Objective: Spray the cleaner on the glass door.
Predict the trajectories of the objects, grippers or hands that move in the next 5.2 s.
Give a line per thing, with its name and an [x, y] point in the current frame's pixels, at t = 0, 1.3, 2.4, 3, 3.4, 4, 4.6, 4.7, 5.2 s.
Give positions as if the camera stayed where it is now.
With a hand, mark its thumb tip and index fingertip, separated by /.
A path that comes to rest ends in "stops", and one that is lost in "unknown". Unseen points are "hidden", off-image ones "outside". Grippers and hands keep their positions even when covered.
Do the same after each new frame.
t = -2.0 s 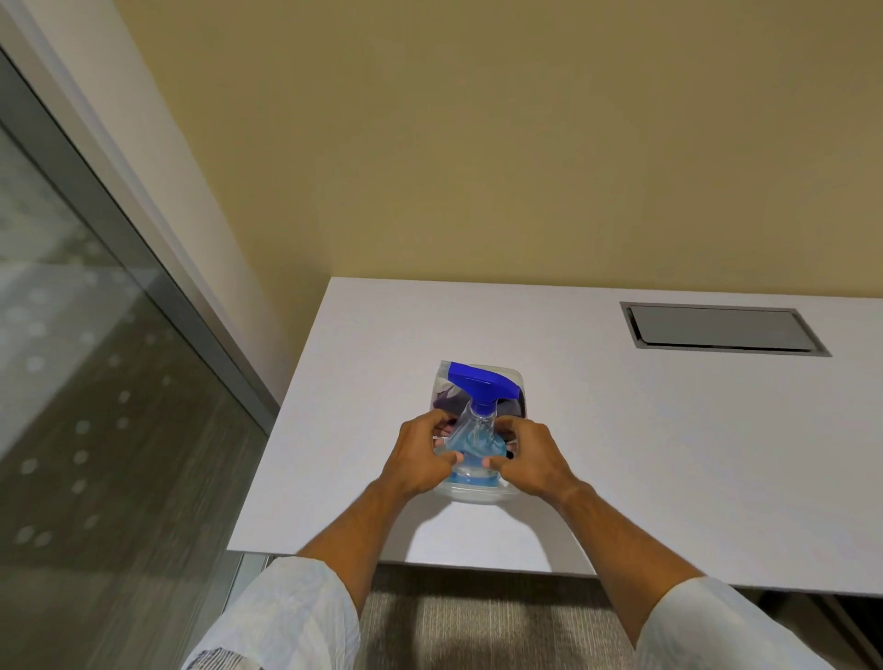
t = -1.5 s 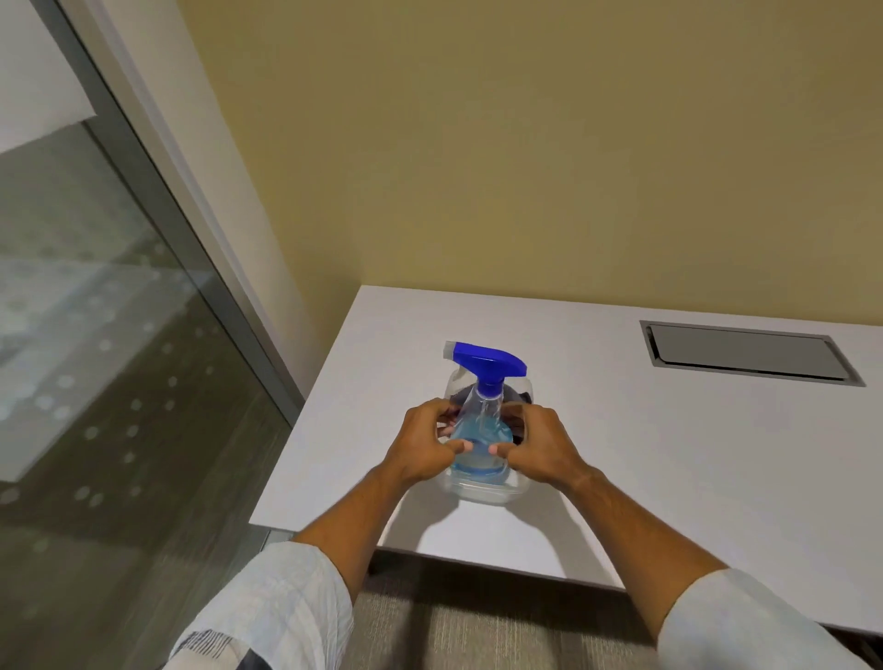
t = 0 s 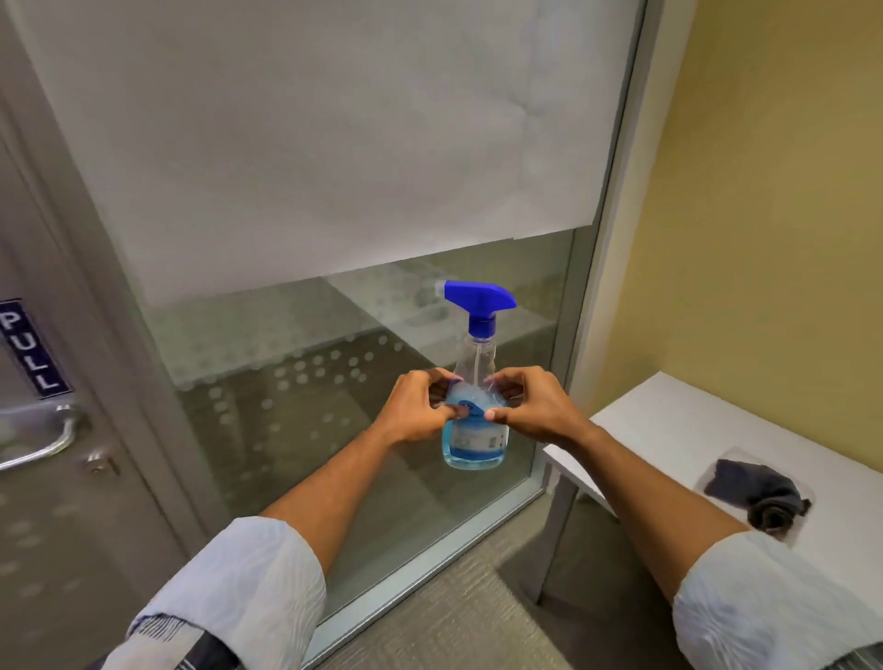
clear spray bottle of blue cleaner: [476, 388] outside outside hidden hidden hidden hidden outside outside
left hand: [463, 414]/[459, 384] outside outside unknown

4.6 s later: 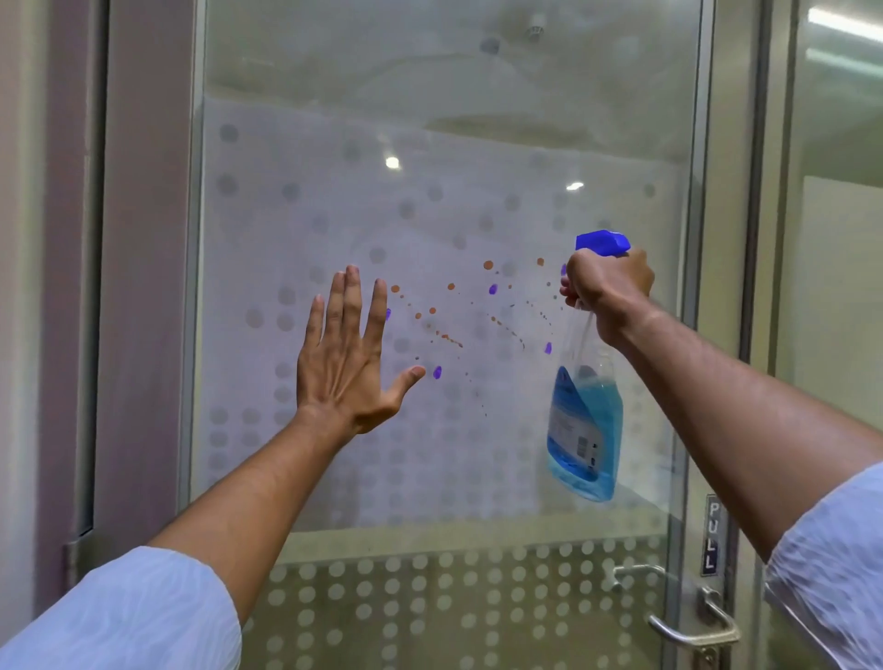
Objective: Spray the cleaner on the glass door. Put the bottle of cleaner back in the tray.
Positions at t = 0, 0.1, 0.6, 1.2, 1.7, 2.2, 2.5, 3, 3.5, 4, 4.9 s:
clear spray bottle of blue cleaner: [590, 377] [602, 390] [592, 481] [677, 607] outside outside outside outside outside outside outside
left hand: [422, 363]/[373, 279] [429, 367]/[381, 284] [534, 486]/[504, 407] [659, 648]/[660, 603] outside outside outside outside outside outside outside
right hand: [586, 278]/[575, 275] [592, 291]/[585, 285] [581, 383]/[567, 369] [660, 502]/[647, 478] [839, 550]/[807, 516] outside outside outside outside unknown

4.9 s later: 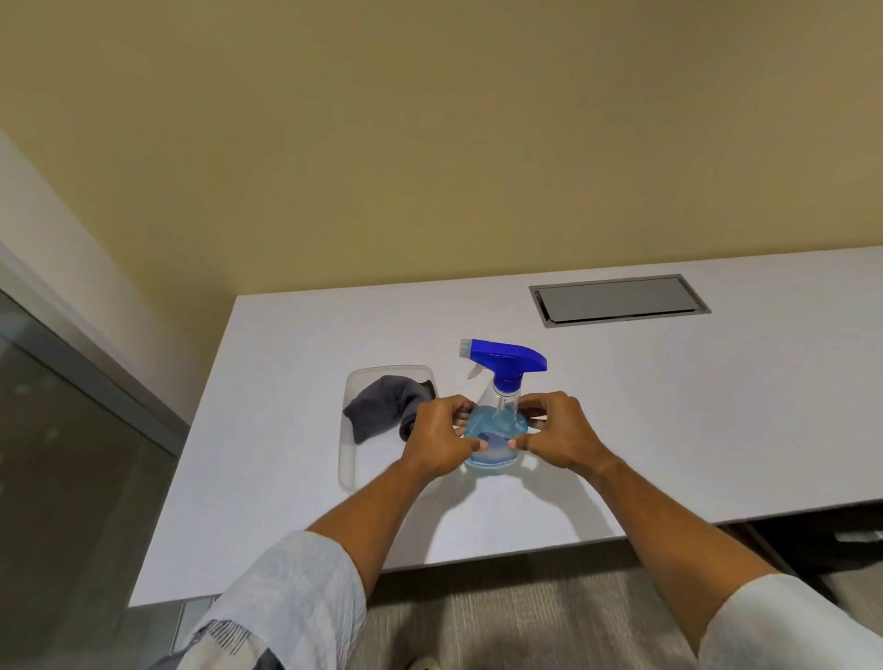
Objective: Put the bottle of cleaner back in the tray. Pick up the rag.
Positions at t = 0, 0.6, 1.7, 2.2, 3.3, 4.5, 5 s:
dark gray rag: [389, 401] [389, 401] [389, 401] [389, 401] [392, 396] [338, 408] [347, 435]
left hand: [485, 443]/[477, 413] [487, 439]/[476, 411] [470, 502]/[415, 423] [399, 488]/[341, 417] [358, 402]/[365, 388] [336, 338]/[360, 291] [360, 371]/[340, 298]
right hand: [505, 442]/[511, 408] [505, 434]/[510, 404] [487, 491]/[528, 430] [392, 486]/[426, 425] [413, 390]/[417, 378] [380, 333]/[349, 275] [378, 364]/[355, 342]

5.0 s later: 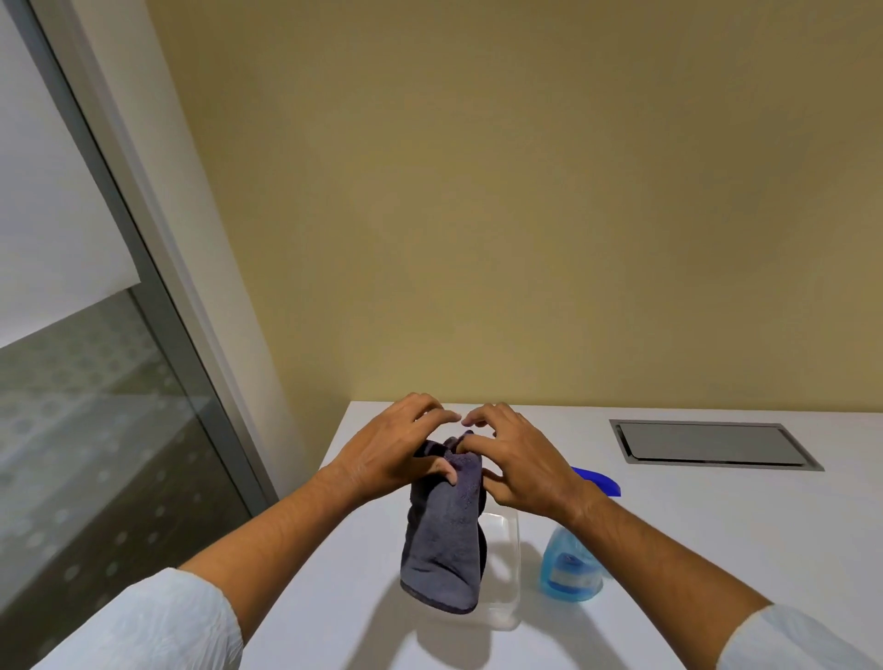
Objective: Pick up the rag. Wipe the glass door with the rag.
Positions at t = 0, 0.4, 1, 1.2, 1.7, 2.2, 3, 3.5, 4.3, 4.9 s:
dark gray rag: [446, 525] [461, 525] [439, 503] [419, 518] [303, 576] outside hidden hidden hidden hidden
left hand: [464, 471]/[453, 414] [468, 473]/[441, 440] [382, 470]/[361, 445] [351, 477]/[335, 455] [192, 549]/[173, 524] outside unknown
right hand: [474, 469]/[459, 449] [498, 481]/[488, 470] [477, 444]/[472, 444] [461, 449]/[460, 437] [360, 479]/[358, 455] [112, 630]/[122, 596] unknown

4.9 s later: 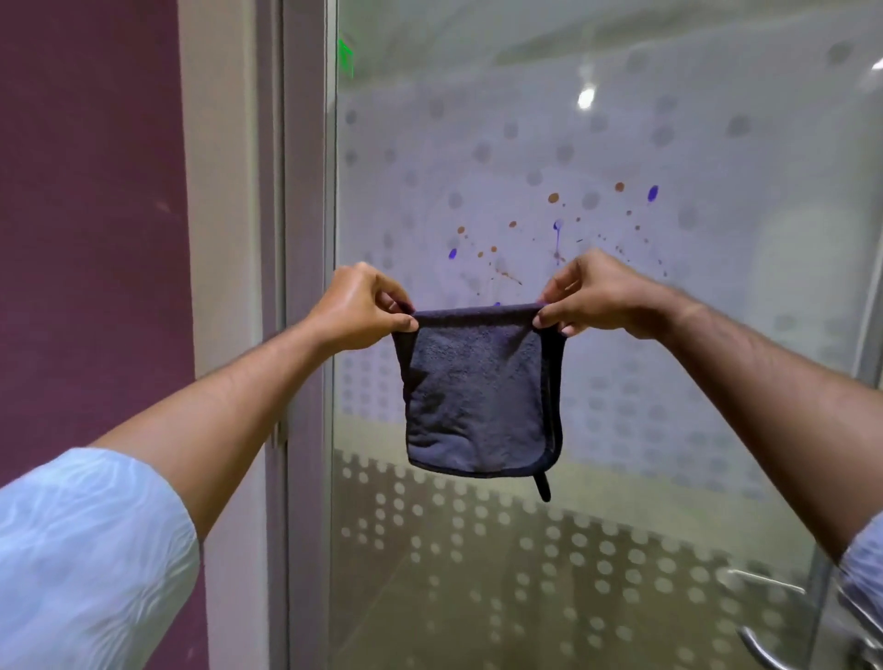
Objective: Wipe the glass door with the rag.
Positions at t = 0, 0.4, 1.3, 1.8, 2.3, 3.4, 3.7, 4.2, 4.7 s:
dark gray rag: [480, 391] [469, 312] [471, 288] [483, 294] [580, 279] [475, 301] [524, 307] [569, 345] [583, 306]
left hand: [416, 320]/[411, 310] [423, 249]/[422, 240] [435, 226]/[431, 193] [408, 232]/[391, 195] [410, 239]/[389, 194] [408, 237]/[391, 193] [407, 237]/[389, 193] [433, 255]/[417, 206] [435, 255]/[419, 207]
right hand: [539, 322]/[540, 314] [527, 248]/[521, 238] [437, 265]/[487, 219] [453, 277]/[472, 231] [562, 242]/[592, 199] [456, 296]/[447, 261] [505, 286]/[507, 242] [568, 326]/[575, 277] [555, 282]/[571, 240]

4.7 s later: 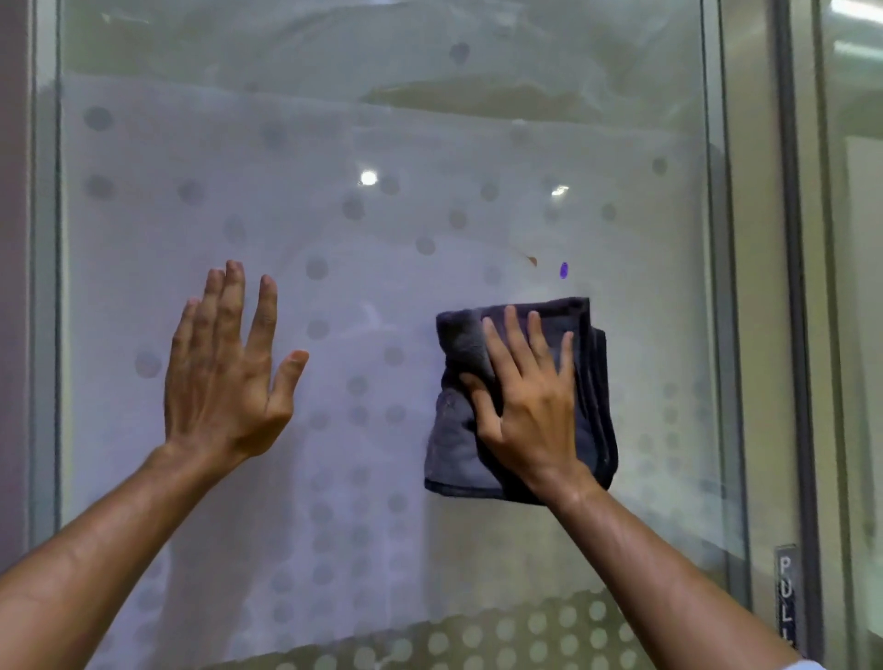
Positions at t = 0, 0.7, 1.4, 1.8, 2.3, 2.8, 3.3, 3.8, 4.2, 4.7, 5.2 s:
dark gray rag: [521, 402] [523, 301] [550, 372] [566, 350] [540, 344] [578, 322] [526, 378] [376, 322] [387, 313] [383, 470] [483, 481]
left hand: [297, 350]/[262, 275] [299, 349]/[261, 273] [299, 350]/[260, 272] [301, 349]/[262, 271] [299, 350]/[260, 272] [299, 350]/[260, 274] [254, 351]/[209, 271] [237, 353]/[197, 274] [224, 355]/[193, 278] [225, 362]/[198, 285] [239, 367]/[208, 292]
right hand: [479, 374]/[491, 320] [497, 272]/[502, 219] [535, 352]/[528, 291] [554, 321]/[557, 262] [522, 325]/[514, 270] [571, 280]/[588, 232] [510, 340]/[508, 279] [338, 307]/[316, 250] [361, 275]/[351, 216] [354, 422]/[329, 385] [473, 458]/[451, 396]

